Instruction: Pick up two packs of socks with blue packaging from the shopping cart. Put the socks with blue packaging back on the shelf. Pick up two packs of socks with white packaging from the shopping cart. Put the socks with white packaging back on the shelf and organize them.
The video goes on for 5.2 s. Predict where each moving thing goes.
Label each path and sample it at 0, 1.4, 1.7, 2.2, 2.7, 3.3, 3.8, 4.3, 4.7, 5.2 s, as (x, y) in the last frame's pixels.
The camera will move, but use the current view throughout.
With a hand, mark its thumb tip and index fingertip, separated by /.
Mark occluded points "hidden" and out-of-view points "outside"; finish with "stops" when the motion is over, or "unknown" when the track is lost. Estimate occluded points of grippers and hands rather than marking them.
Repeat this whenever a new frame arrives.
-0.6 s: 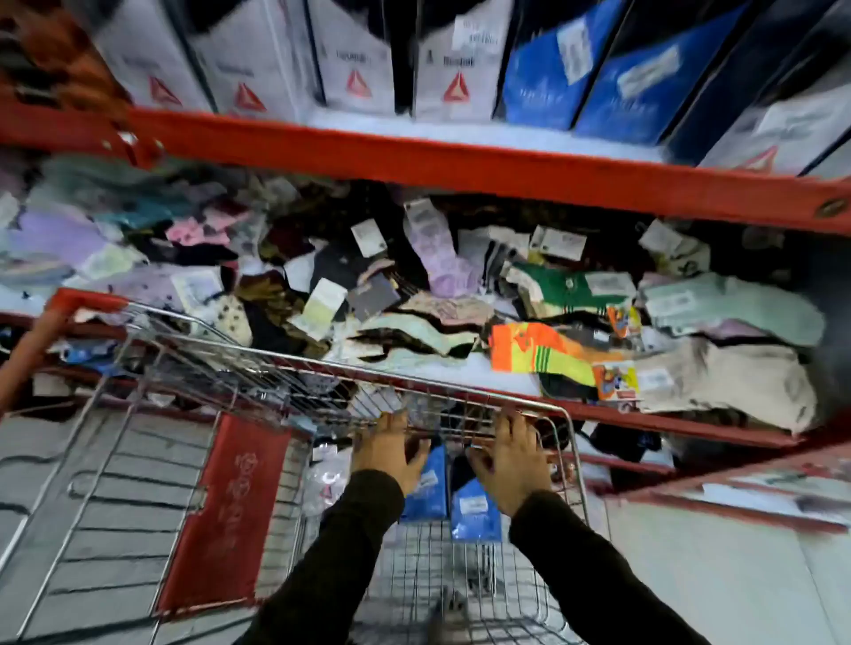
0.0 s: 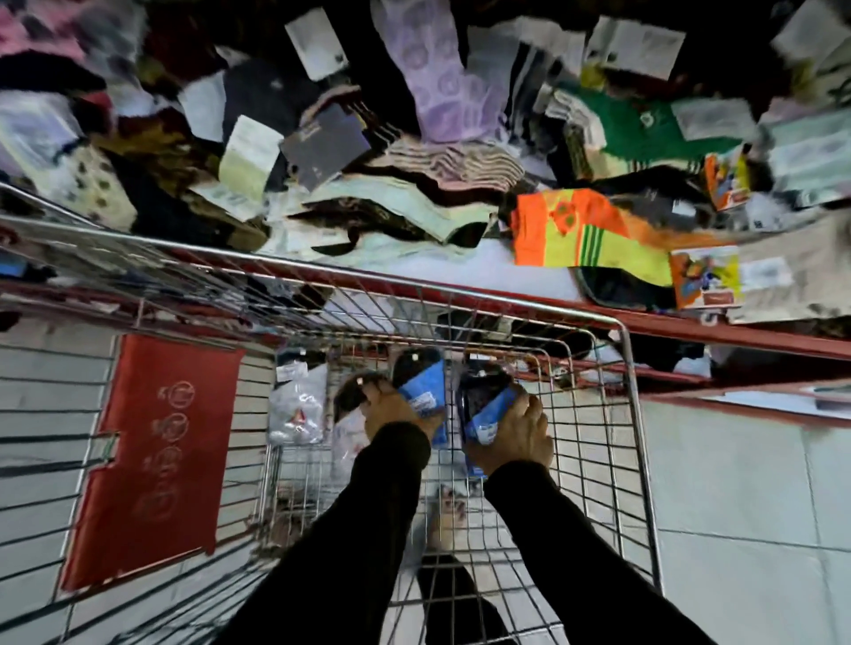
white and black sock pack with barcode sticker: (298, 398) (298, 398) (298, 398) (298, 398) (298, 398) (299, 386) (192, 314) hidden hidden hidden
white and black sock pack: (352, 424) (352, 424) (352, 424) (352, 424) (352, 424) (374, 417) (411, 335) hidden hidden hidden

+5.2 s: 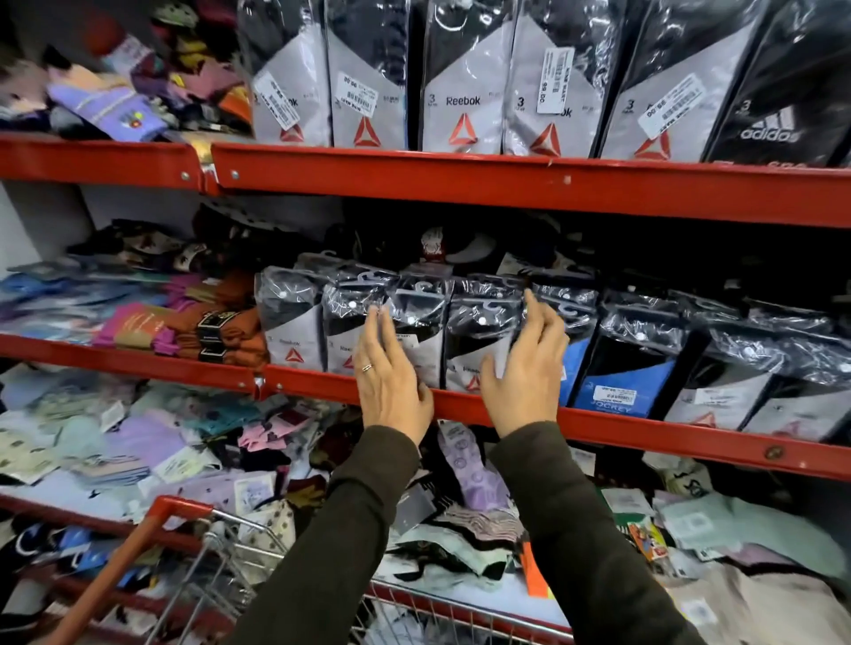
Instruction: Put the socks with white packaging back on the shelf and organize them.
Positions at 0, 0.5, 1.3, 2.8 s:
left hand: (422, 384)/(379, 311) (422, 356)/(440, 282) (548, 385)/(556, 278) (569, 370)/(590, 280)
right hand: (495, 355)/(533, 295) (481, 366)/(474, 302) (579, 373)/(617, 279) (606, 384)/(636, 292)

